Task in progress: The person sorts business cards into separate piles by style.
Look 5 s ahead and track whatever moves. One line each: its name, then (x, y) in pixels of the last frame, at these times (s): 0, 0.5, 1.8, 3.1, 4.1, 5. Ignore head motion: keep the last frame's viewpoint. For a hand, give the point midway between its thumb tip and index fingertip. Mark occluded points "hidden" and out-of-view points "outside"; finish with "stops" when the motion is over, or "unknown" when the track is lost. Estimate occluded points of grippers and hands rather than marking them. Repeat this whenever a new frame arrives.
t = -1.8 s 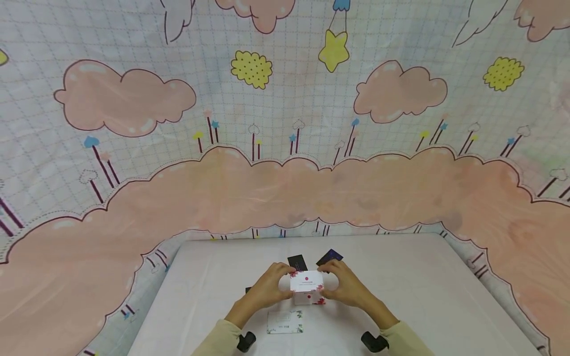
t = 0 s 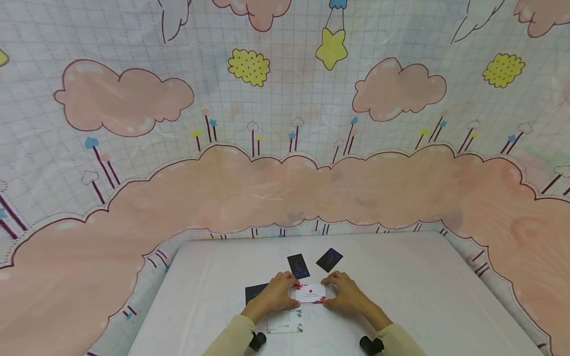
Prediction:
dark blue business card: (256, 293) (256, 293) (256, 293) (256, 293) (263, 301) (265, 306)
left hand: (295, 294) (295, 296) (266, 277) (246, 297) (246, 301) (247, 305)
right hand: (316, 294) (316, 296) (301, 271) (269, 290) (267, 295) (267, 300)

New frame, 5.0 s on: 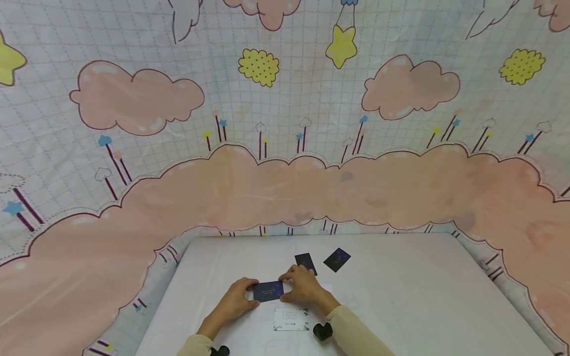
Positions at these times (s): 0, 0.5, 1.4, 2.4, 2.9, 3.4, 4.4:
left hand: (254, 293) (257, 292) (261, 289) (259, 283) (269, 262) (279, 253) (287, 256)
right hand: (273, 289) (277, 290) (281, 290) (285, 280) (299, 265) (303, 265) (304, 268)

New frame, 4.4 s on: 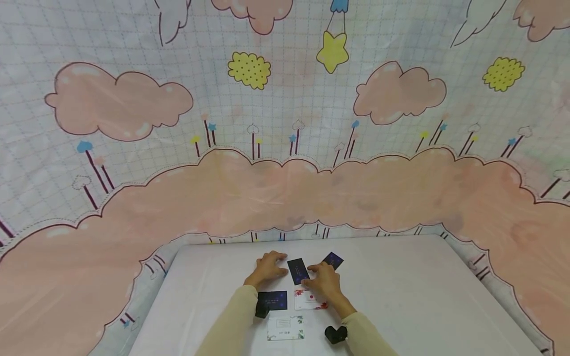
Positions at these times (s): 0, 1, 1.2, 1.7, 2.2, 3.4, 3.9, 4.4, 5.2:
dark blue business card: (298, 271) (298, 271) (298, 271) (297, 272) (298, 274) (297, 262) (294, 270) (289, 281) (277, 286)
left hand: (281, 264) (284, 267) (283, 268) (282, 269) (283, 270) (284, 259) (278, 266) (272, 277) (262, 286)
right hand: (299, 275) (300, 277) (299, 276) (299, 278) (299, 278) (299, 269) (296, 274) (292, 283) (285, 288)

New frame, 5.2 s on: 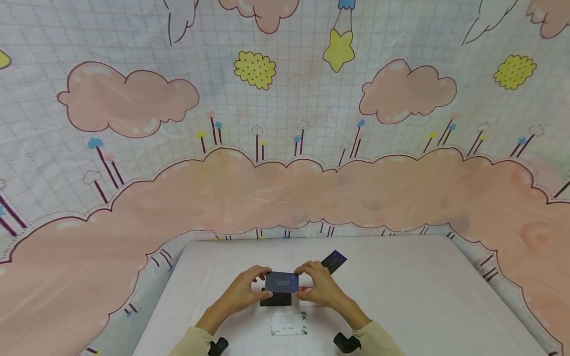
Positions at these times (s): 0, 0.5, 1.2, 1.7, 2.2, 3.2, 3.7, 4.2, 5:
dark blue business card: (281, 282) (278, 291) (277, 297) stops
left hand: (266, 282) (261, 290) (260, 298) (261, 299) (261, 298) (269, 285) (285, 275) (300, 263) (318, 258)
right hand: (289, 284) (283, 291) (281, 298) (282, 297) (282, 297) (296, 280) (314, 266) (331, 257) (338, 254)

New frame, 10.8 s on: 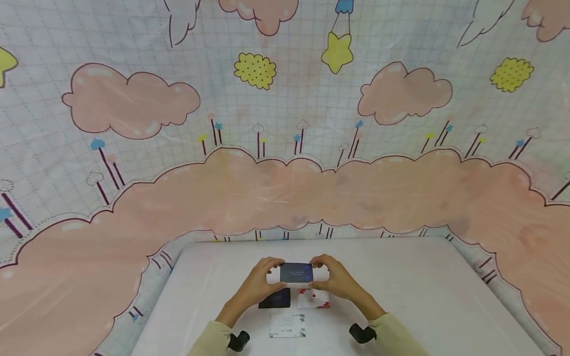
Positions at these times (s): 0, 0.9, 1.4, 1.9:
dark blue business card: (297, 273) (279, 290) (275, 295) (275, 297)
left hand: (281, 273) (262, 290) (258, 296) (258, 297)
right hand: (303, 274) (286, 291) (282, 297) (281, 296)

